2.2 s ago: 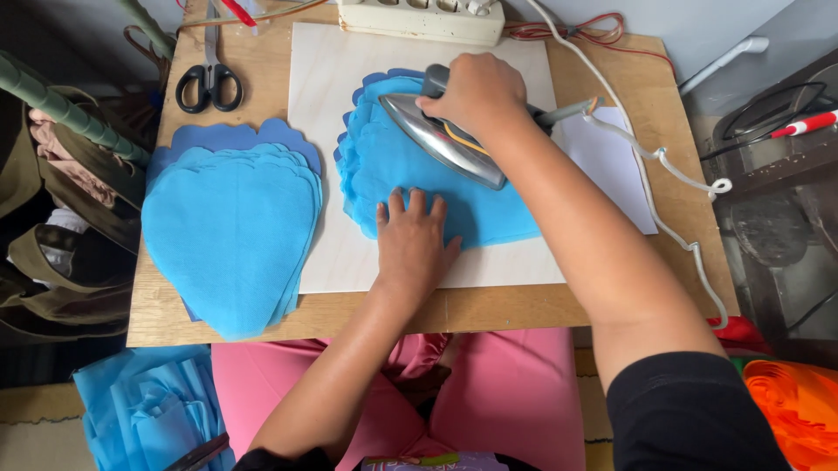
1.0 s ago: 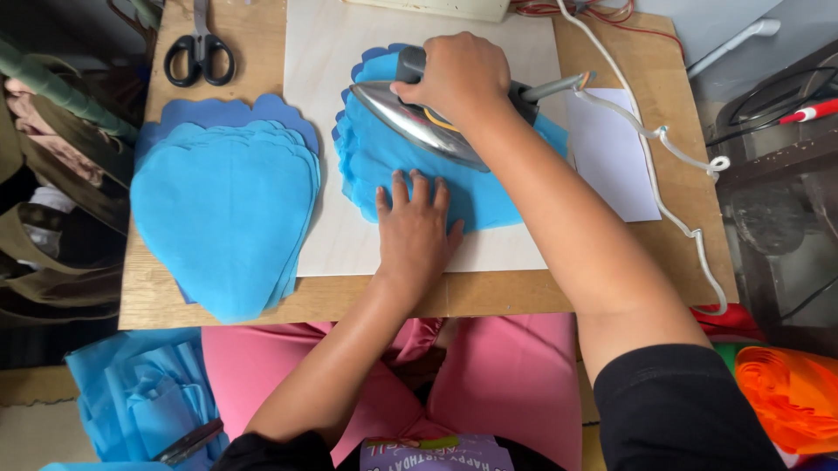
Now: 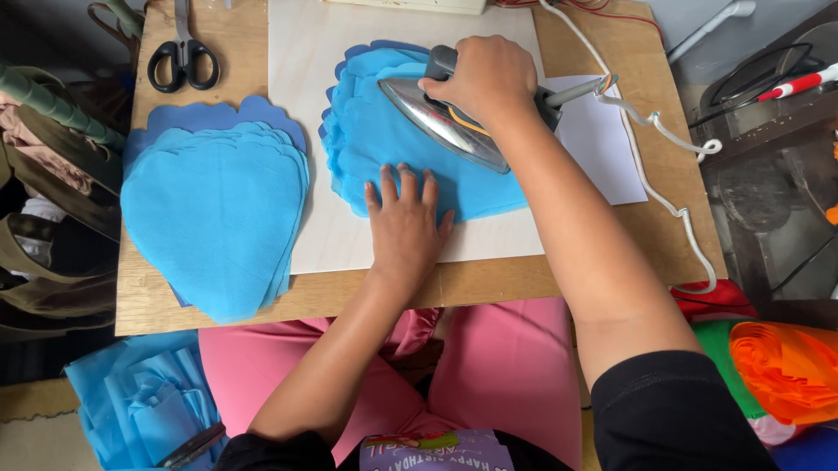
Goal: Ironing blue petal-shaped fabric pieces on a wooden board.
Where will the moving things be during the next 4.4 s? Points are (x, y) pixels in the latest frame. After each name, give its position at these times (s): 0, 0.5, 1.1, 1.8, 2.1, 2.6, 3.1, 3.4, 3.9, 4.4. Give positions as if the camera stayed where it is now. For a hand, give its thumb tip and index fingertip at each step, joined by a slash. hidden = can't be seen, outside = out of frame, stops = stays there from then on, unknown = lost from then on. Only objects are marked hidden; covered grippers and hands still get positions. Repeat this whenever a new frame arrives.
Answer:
grey and steel electric iron: (458, 111) (459, 112) (455, 112) (462, 101) (539, 88) (507, 97) (536, 106) (533, 105) (495, 122) (462, 130)
light blue fabric petal: (429, 154) (429, 154) (429, 154) (429, 154) (429, 154) (429, 154) (444, 152) (443, 145) (439, 170) (437, 177)
left hand: (447, 215)/(425, 173) (448, 215)/(425, 175) (448, 214)/(425, 173) (448, 213)/(425, 172) (449, 215)/(426, 173) (477, 231)/(442, 183) (429, 229)/(444, 197) (431, 198)/(435, 186) (417, 243)/(436, 201) (418, 244)/(433, 198)
right hand: (428, 84)/(471, 75) (426, 86)/(470, 74) (422, 85)/(467, 73) (432, 67)/(477, 52) (511, 49)/(563, 43) (479, 62)/(520, 46) (513, 68)/(548, 44) (511, 64)/(545, 43) (460, 103)/(502, 73) (434, 121)/(468, 99)

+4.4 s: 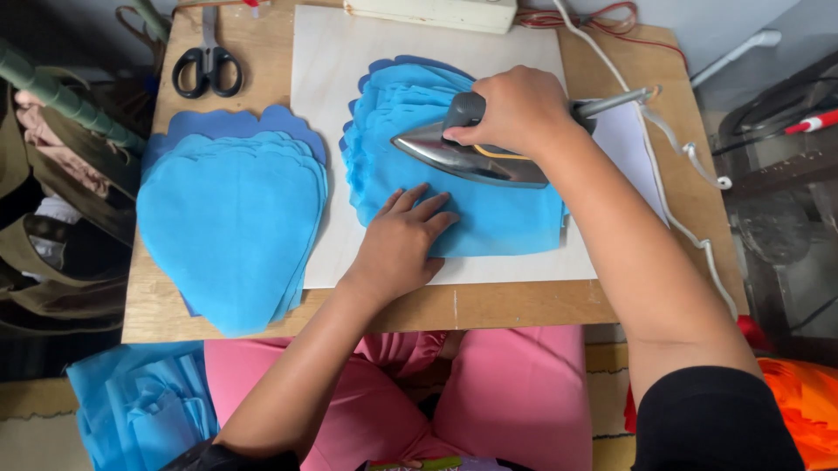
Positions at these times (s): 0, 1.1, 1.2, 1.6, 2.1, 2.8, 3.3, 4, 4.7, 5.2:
grey and steel electric iron: (482, 147) (476, 152) (469, 146) (471, 151) (469, 141) (623, 179) (627, 179) (659, 177) stops
light blue fabric petal: (458, 191) (458, 191) (458, 191) (458, 191) (458, 191) (458, 191) (458, 191) (465, 171) (429, 135) (456, 177)
left hand: (433, 259)/(451, 214) (431, 259)/(448, 223) (430, 262)/(447, 222) (430, 260)/(447, 222) (427, 259)/(447, 221) (431, 262)/(453, 226) (432, 264)/(451, 226) (428, 235)/(435, 215) (457, 226)/(442, 178) (393, 241)/(389, 229)
right hand: (454, 136)/(489, 117) (461, 137)/(507, 115) (450, 132)/(498, 112) (457, 135)/(498, 120) (447, 113)/(490, 98) (612, 119)/(653, 143) (612, 159)/(646, 160) (588, 133)/(654, 83) (504, 192)/(514, 174) (488, 132)/(491, 120)

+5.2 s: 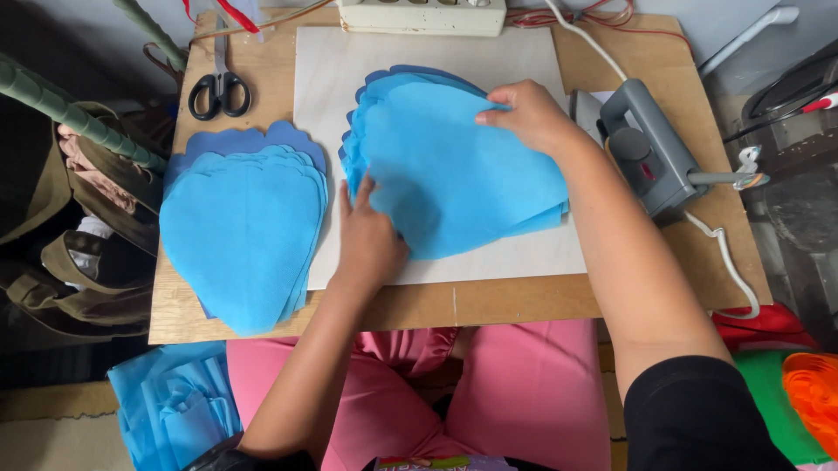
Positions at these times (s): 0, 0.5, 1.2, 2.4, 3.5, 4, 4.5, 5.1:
grey and steel electric iron: (635, 150) (635, 150) (432, 218) (414, 238) (405, 221) (479, 257) (448, 185) (429, 143)
left hand: (395, 232)/(391, 221) (379, 229)/(373, 211) (371, 245)/(376, 229) (342, 244)/(354, 214) (348, 249)/(365, 225) (351, 251)/(366, 226) (413, 262)/(416, 224) (411, 259)/(415, 226)
right hand: (484, 122)/(487, 110) (609, 96)/(672, 96) (430, 190)/(467, 177) (428, 230)/(467, 212) (423, 212)/(459, 192) (494, 251)/(526, 220) (444, 171)/(481, 144) (427, 123)/(469, 104)

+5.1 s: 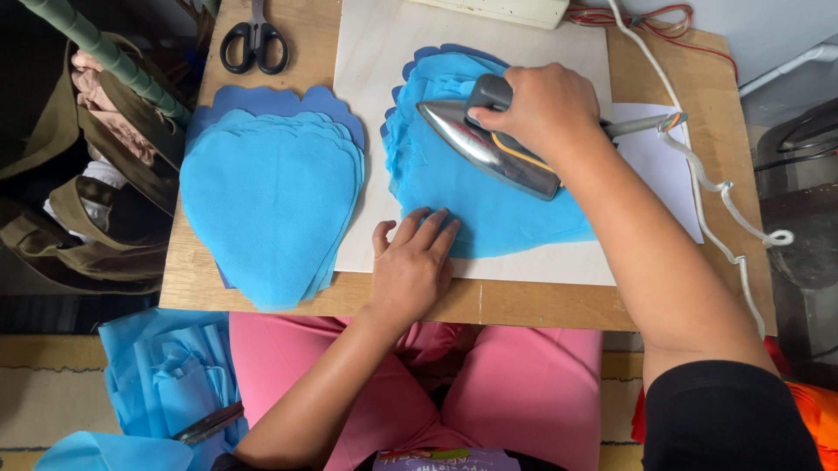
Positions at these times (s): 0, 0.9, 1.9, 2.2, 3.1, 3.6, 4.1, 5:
grey and steel electric iron: (500, 137) (549, 86) (634, 103) (566, 200) (564, 200) (593, 158) (624, 141) (679, 186)
left hand: (443, 254)/(454, 221) (444, 256)/(456, 222) (487, 178)/(467, 130) (482, 82)/(497, 54) (491, 103)/(505, 81) (496, 199)/(480, 128) (499, 210)/(473, 149) (443, 124)/(424, 82)
right hand: (477, 115)/(524, 103) (530, 54)/(583, 43) (631, 61)/(667, 64) (552, 189)/(592, 177) (552, 190)/(595, 181) (583, 135)/(620, 135) (619, 101)/(658, 104) (682, 157)/(715, 161)

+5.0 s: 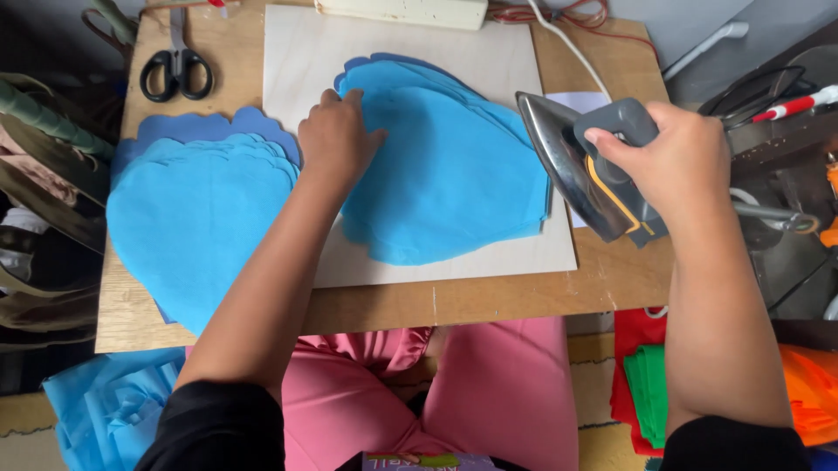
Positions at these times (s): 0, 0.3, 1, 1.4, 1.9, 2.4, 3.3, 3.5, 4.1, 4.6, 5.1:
grey and steel electric iron: (600, 167) (610, 176) (611, 180) (568, 216) (571, 224) (641, 198) (658, 189) (653, 188) (585, 166) (620, 110) (537, 198)
light blue fabric petal: (443, 177) (446, 175) (429, 131) (432, 138) (442, 37) (413, 228) (447, 228) (449, 229) (412, 209) (407, 201) (406, 203)
left hand: (377, 135)/(352, 95) (386, 124)/(376, 112) (371, 47)/(354, 42) (372, 86)/(369, 62) (436, 92)/(457, 65) (392, 262)/(393, 241) (438, 189)/(428, 168) (420, 183)/(405, 147) (373, 145)/(361, 109) (502, 242)/(524, 197) (467, 204)/(429, 138)
right hand: (598, 140)/(628, 140) (609, 147)/(638, 146) (610, 154)/(638, 148) (555, 211)/(587, 198) (559, 215)/(596, 207) (633, 171)/(681, 169) (665, 156)/(698, 151) (657, 157)/(689, 152) (580, 135)/(623, 128) (614, 59)/(655, 50) (520, 173)/(560, 169)

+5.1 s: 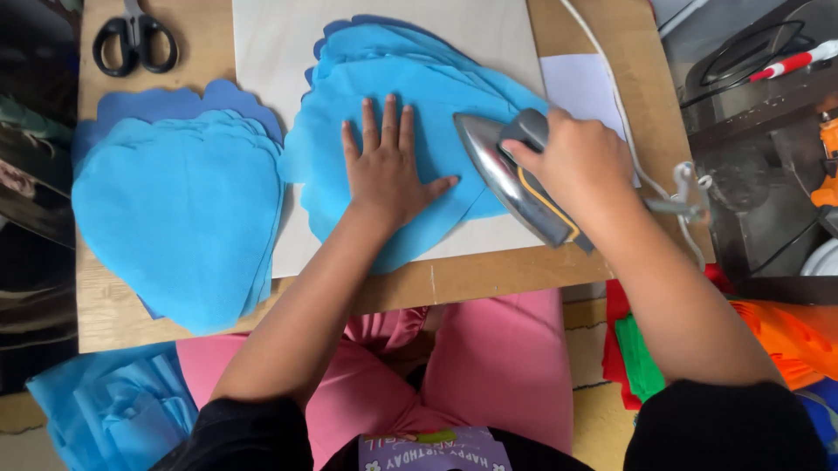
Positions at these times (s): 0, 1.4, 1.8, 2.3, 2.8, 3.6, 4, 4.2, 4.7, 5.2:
grey and steel electric iron: (526, 177) (556, 175) (523, 184) (610, 138) (599, 135) (597, 131) (594, 132) (619, 113) (514, 176) (523, 181)
right hand: (508, 150)/(550, 144) (540, 139)/(582, 140) (510, 152)/(552, 150) (611, 85)/(643, 109) (587, 127)/(631, 125) (586, 125)/(624, 109) (587, 108)/(628, 108) (637, 91)/(660, 68) (500, 137)/(549, 146) (511, 139)/(555, 154)

